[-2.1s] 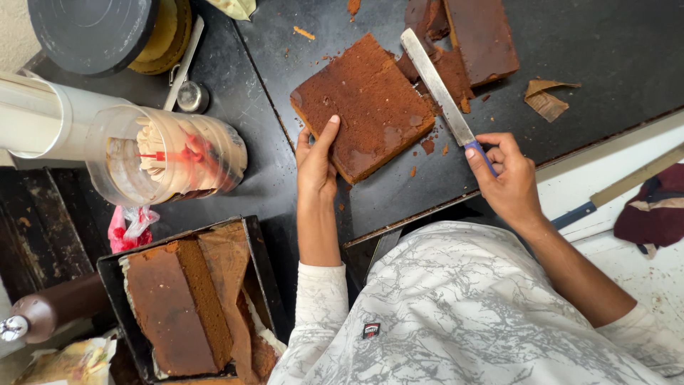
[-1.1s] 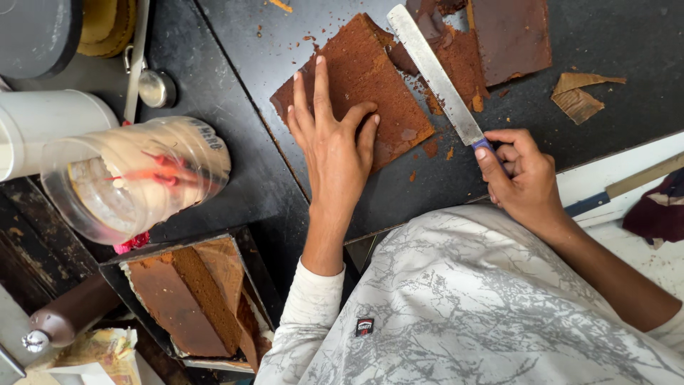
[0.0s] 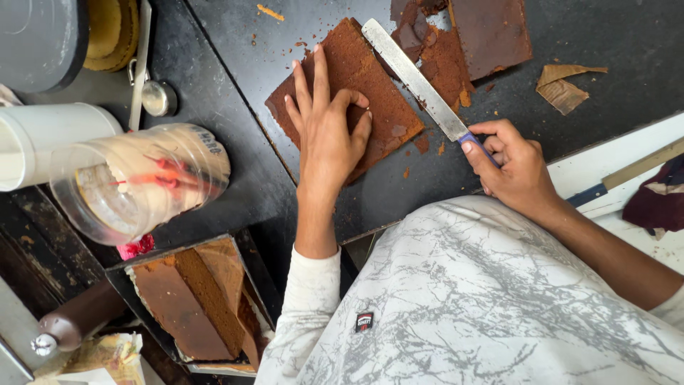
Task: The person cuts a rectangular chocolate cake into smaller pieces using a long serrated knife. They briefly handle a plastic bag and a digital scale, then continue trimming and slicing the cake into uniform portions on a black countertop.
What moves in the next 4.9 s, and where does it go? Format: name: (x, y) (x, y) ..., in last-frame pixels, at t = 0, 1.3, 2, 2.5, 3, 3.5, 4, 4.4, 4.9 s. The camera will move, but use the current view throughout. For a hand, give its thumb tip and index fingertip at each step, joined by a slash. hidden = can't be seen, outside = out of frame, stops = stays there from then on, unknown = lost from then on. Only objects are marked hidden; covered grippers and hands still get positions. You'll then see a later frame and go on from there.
long serrated knife with blue handle: (426, 96) (427, 86) (429, 82) (429, 79) (430, 76) (429, 75) (432, 68) (430, 70) (441, 63)
small pale crumb: hidden hidden (389, 138) (412, 151) (426, 169) (433, 176) (443, 187) (479, 206) hidden
left hand: (366, 116)/(360, 107) (360, 111)/(356, 104) (384, 148)/(388, 137) (410, 164)/(415, 147) (417, 177)/(430, 167) (420, 175)/(431, 172) (425, 189)/(430, 184) (465, 207)/(459, 203) (398, 133)/(351, 95)
right hand: (466, 149)/(469, 135) (471, 132)/(470, 119) (472, 128)/(473, 117) (474, 125)/(473, 115) (474, 120)/(475, 111) (473, 117)/(474, 107) (476, 114)/(478, 103) (478, 114)/(477, 102) (485, 114)/(486, 99)

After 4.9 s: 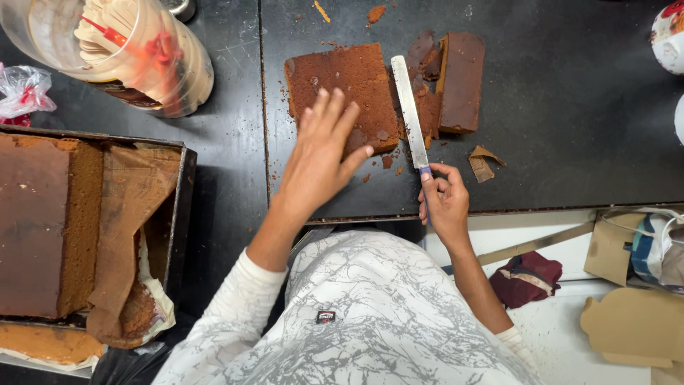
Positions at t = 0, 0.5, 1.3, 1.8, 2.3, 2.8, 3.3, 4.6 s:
square chocolate cake slab: (341, 99) (341, 99) (347, 87) (347, 87) (352, 90) (333, 99) (330, 95) (251, 79)
long serrated knife with blue handle: (413, 126) (421, 116) (401, 103) (400, 94) (403, 91) (426, 97) (463, 116) (373, 132)
left hand: (370, 151)/(352, 102) (389, 125)/(367, 82) (390, 83)/(383, 46) (391, 85)/(385, 47) (395, 85)/(387, 48) (318, 92)/(283, 87) (321, 90)/(302, 80) (209, 112)/(229, 81)
right hand: (425, 177)/(427, 169) (419, 169)/(428, 150) (404, 160)/(412, 135) (403, 152)/(412, 125) (406, 149)/(415, 124) (423, 166)/(434, 142) (441, 181)/(458, 161) (386, 151)/(389, 145)

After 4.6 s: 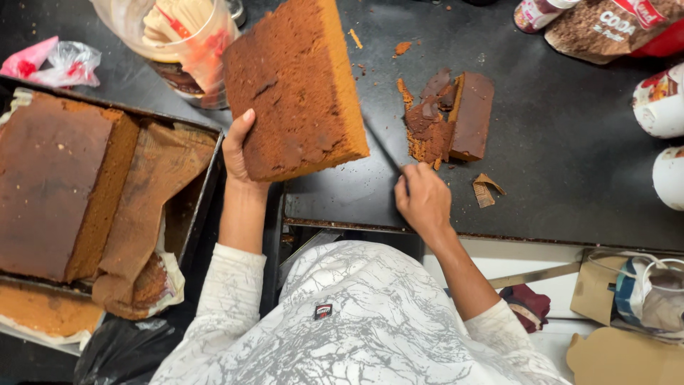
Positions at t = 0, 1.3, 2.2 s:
square chocolate cake slab: (294, 91) (369, 139) (336, 114)
long serrated knife with blue handle: (391, 158) (457, 145) (385, 62)
left hand: (249, 114)/(270, 90) (426, 169)/(406, 122) (320, 146)/(269, 128)
right hand: (401, 177)/(405, 172) (449, 189)/(458, 181) (382, 97)/(389, 93)

